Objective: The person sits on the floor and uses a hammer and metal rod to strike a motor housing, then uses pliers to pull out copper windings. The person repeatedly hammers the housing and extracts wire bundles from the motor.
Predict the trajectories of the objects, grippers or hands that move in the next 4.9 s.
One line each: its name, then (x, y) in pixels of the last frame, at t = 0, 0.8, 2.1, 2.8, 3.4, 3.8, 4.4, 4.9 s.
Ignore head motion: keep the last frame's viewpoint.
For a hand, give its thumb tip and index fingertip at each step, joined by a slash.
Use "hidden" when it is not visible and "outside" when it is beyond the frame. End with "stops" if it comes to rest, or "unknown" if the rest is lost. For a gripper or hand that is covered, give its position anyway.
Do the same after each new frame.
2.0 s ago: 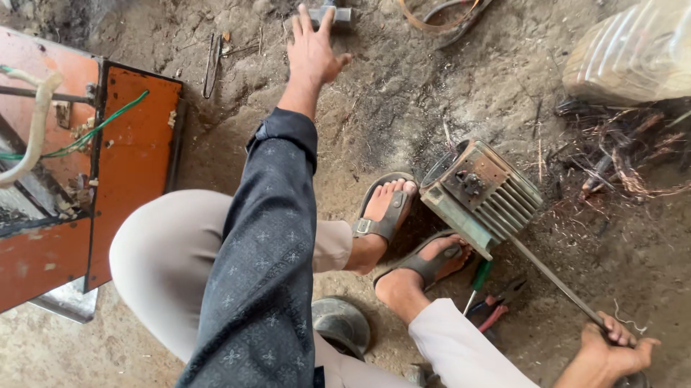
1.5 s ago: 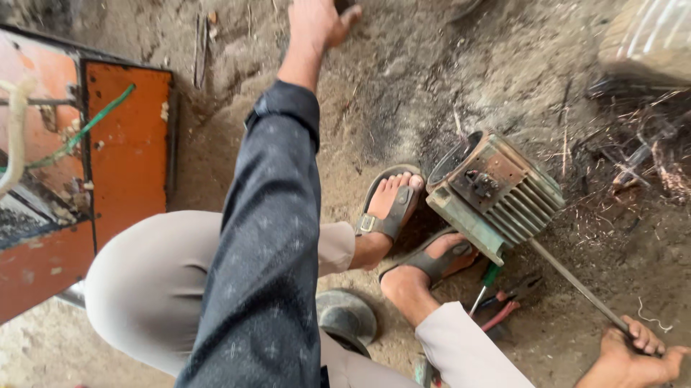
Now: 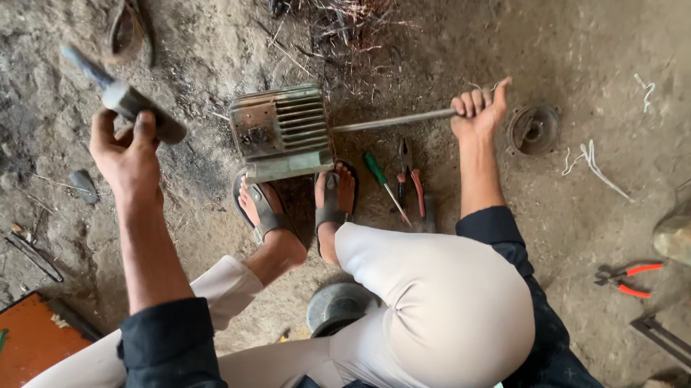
steel-handled hammer: (117, 93) (376, 96) (444, 136) (468, 115) (460, 169) (426, 209) (402, 218) (505, 220)
long metal rod: (405, 120) (409, 125) (406, 125) (408, 121) (421, 120) (413, 123) stops
left hand: (150, 117)/(129, 101) (379, 161)/(376, 127) (395, 189)/(415, 177) (463, 122)/(439, 105) (445, 122)/(440, 115) (443, 123)/(432, 124) (444, 121)/(432, 123) (435, 128)/(430, 121)
right hand: (521, 70)/(491, 101) (517, 88)/(488, 115) (522, 82)/(499, 110) (534, 71)/(509, 99) (483, 146)/(480, 147) (467, 208)/(454, 198) (385, 185)/(385, 189) (496, 231)/(515, 206)

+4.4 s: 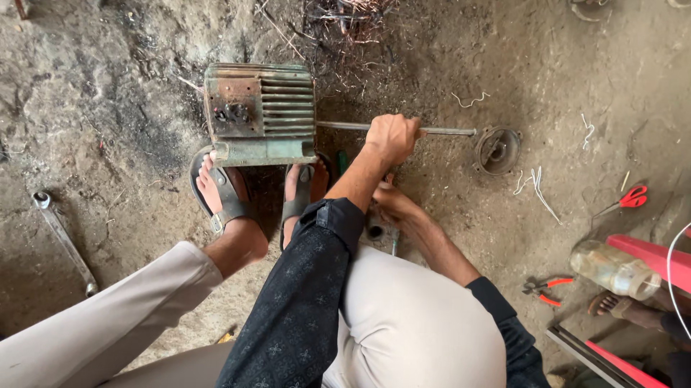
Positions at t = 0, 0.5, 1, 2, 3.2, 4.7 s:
steel-handled hammer: (377, 221) (468, 230) (553, 171) (492, 168) (498, 165) (487, 181)
left hand: (423, 131)/(411, 131) (413, 136)/(408, 128) (414, 135)/(412, 123) (428, 140)/(421, 119) (409, 131)/(407, 127) (435, 136)/(412, 133)
right hand: (361, 186)/(360, 190) (459, 239)/(475, 216) (531, 168)/(532, 166) (464, 176)/(481, 176) (477, 174)/(489, 172) (487, 185)/(493, 186)

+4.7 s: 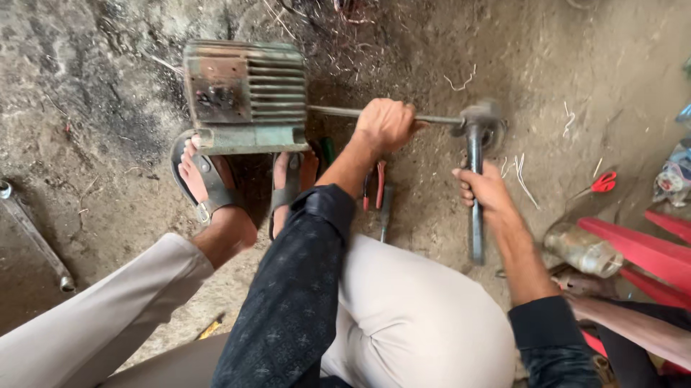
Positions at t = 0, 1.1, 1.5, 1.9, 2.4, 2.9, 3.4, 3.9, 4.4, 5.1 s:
steel-handled hammer: (475, 167) (598, 225) (475, 174) (628, 237) (491, 180) (491, 160) (616, 242) (466, 192) (486, 162) (567, 168)
left hand: (427, 121)/(405, 118) (398, 120)/(404, 114) (401, 115)/(403, 110) (397, 115)/(400, 112) (395, 114)/(399, 109) (395, 113)/(399, 110) (392, 110)/(395, 108) (384, 112)/(391, 103) (388, 109)/(392, 103) (391, 105)/(393, 104)
right hand: (475, 170)/(480, 172) (584, 212)/(589, 210) (465, 188)/(472, 190) (618, 205)/(627, 205) (475, 201)/(485, 196) (494, 164)/(500, 162) (605, 220)/(607, 216) (456, 210)/(462, 206) (488, 167)/(496, 166) (542, 160)/(554, 162)

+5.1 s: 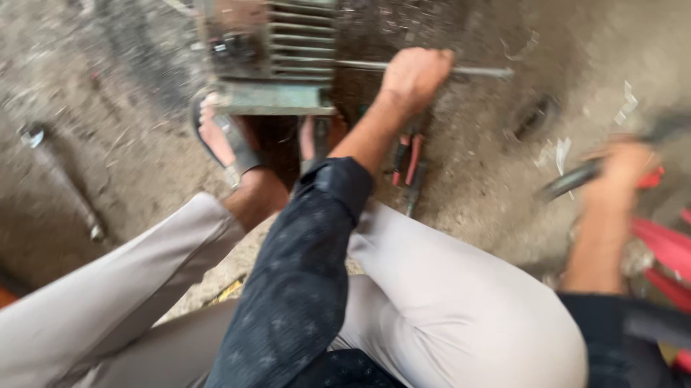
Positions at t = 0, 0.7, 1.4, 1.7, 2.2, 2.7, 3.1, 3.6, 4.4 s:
steel-handled hammer: (624, 156) outside outside (513, 126) outside (564, 155) (684, 148) (619, 177) (582, 171)
long metal rod: (421, 69) (423, 62) (423, 59) (422, 54) (421, 57) (418, 53) (430, 47) (429, 46) (411, 58)
left hand: (435, 69)/(437, 68) (438, 64)/(438, 64) (438, 60)/(439, 58) (440, 57)/(444, 50) (430, 61)/(437, 53) (431, 52)/(434, 48) (442, 48)/(444, 46) (439, 51)/(442, 50) (423, 59)/(426, 55)
right hand: (596, 145)/(609, 148) (688, 144)/(674, 142) outside (508, 148)/(515, 144) outside (547, 183)/(555, 173) (667, 118)/(678, 134) (596, 188)/(604, 196) (558, 186)/(568, 181)

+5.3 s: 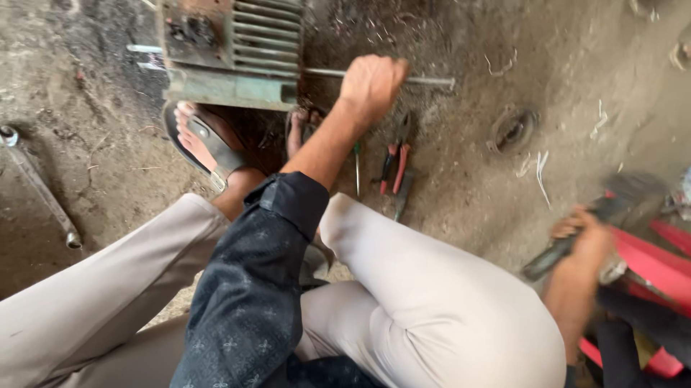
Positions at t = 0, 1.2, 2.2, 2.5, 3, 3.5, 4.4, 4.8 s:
steel-handled hammer: (588, 224) (449, 151) (506, 201) (532, 184) (520, 199) (407, 157) (411, 142) (457, 153)
long metal rod: (376, 77) (366, 83) (361, 86) (372, 86) (363, 89) (342, 89) (358, 81) (401, 68)
left hand: (387, 78)/(392, 75) (382, 84)/(384, 82) (375, 89)/(378, 88) (385, 87)/(386, 86) (375, 91)/(377, 91) (359, 91)/(362, 89) (372, 94)/(371, 92) (445, 91)/(446, 91)
right hand: (577, 203)/(580, 207) (430, 177)/(440, 162) (490, 204)/(498, 202) (520, 167)/(521, 167) (509, 198)/(510, 200) (398, 188)/(402, 167) (408, 164)/(407, 150) (449, 172)/(454, 174)

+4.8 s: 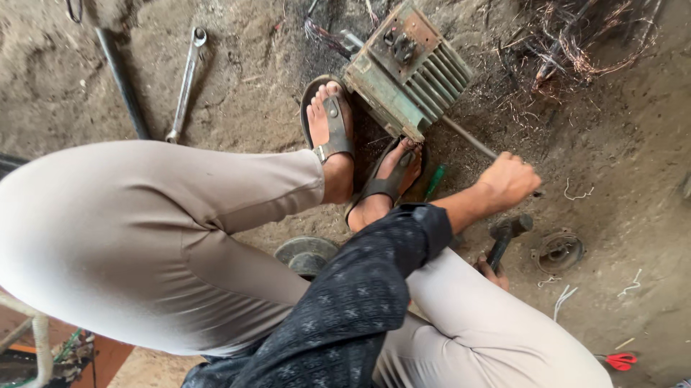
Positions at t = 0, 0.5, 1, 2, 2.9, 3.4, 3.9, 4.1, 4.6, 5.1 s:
steel-handled hammer: (500, 246) (529, 231) (512, 232) stops
long metal rod: (488, 153) (480, 144) (480, 144) (541, 193) (499, 197) (499, 197) (499, 197) (499, 197) hidden hidden
finned green motor housing: (408, 71) (408, 71) (412, 79) (409, 79) (409, 69) (409, 66) (421, 73) (435, 78) (455, 91) (464, 96)
left hand: (519, 189)/(520, 190) (509, 73)/(521, 51) (449, 65)/(436, 28) (440, 52)/(427, 6) (402, 36)/(363, 10) (411, 63)/(386, 40) (449, 115)/(432, 63) (468, 149)/(464, 85) (465, 162)/(473, 140) (427, 104)/(402, 97)
right hand: (480, 259)/(483, 264) (497, 246)/(518, 244) (484, 155)/(509, 140) (550, 222)/(560, 223) (650, 96)/(667, 80) (446, 78)/(480, 47) (506, 75)/(506, 63) (514, 53)/(505, 38) (509, 80)/(526, 54) (515, 87)/(533, 63)

